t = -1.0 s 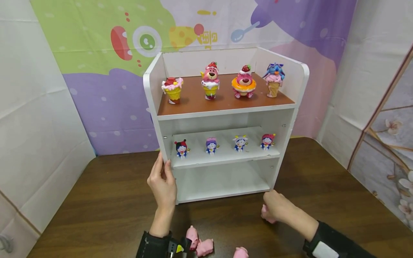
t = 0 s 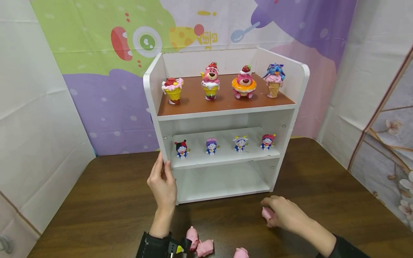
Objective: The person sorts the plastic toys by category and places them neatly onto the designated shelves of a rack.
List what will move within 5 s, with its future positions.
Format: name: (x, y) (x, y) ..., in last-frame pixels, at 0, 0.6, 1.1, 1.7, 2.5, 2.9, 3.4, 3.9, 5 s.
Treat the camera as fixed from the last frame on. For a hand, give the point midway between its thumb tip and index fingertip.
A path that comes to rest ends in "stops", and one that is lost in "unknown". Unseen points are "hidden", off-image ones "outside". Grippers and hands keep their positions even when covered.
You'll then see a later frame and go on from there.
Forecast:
pink toy pig: (267, 214) (268, 214) (266, 212) (260, 194) (256, 176) stops
right hand: (260, 211) (260, 211) (259, 208) (252, 189) (250, 176) (251, 175) (252, 174) (249, 179) (233, 245)

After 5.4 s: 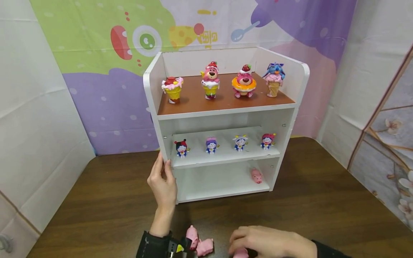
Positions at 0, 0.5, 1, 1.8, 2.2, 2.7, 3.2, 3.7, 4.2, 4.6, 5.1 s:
pink toy pig: (241, 254) (240, 252) (242, 229) (246, 225) (248, 228) (248, 228) (249, 222) stops
right hand: (233, 254) (235, 250) (237, 226) (240, 223) (241, 228) (240, 226) (240, 217) (241, 216) (244, 217) (249, 217) (250, 215)

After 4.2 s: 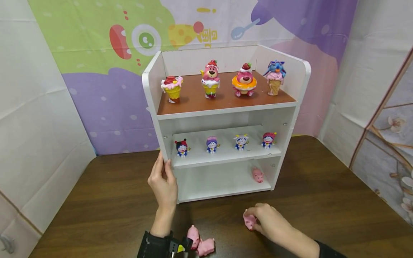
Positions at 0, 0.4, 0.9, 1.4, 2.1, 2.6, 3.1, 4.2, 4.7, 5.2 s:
pink toy pig: (250, 221) (250, 220) (249, 219) (242, 202) (240, 182) stops
right hand: (245, 217) (250, 216) (251, 215) (243, 200) (240, 179) (239, 177) (238, 176) (280, 150) (276, 151) (275, 151)

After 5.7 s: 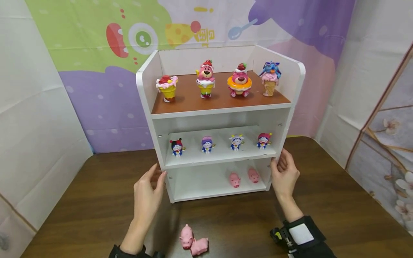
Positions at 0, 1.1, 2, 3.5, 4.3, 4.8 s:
pink toy pig: (187, 236) (187, 237) (189, 224) (218, 183) stops
left hand: (163, 166) (190, 231) (190, 217) (218, 180) (216, 176) (210, 184)

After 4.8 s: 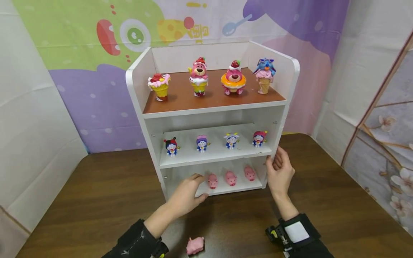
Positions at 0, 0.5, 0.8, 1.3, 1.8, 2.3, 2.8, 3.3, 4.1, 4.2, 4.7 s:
pink toy pig: (196, 246) (196, 246) (196, 245) (196, 243) (196, 221) (199, 216) (199, 219) (196, 221) (196, 214) (195, 210) (188, 190)
left hand: (205, 183) (197, 220) (194, 234) (194, 240) (193, 220) (192, 216) (191, 221) (197, 217) (195, 211) (195, 207) (189, 190)

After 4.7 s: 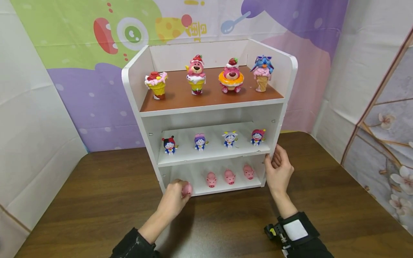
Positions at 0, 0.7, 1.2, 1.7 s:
left hand: (188, 189) (186, 182) stops

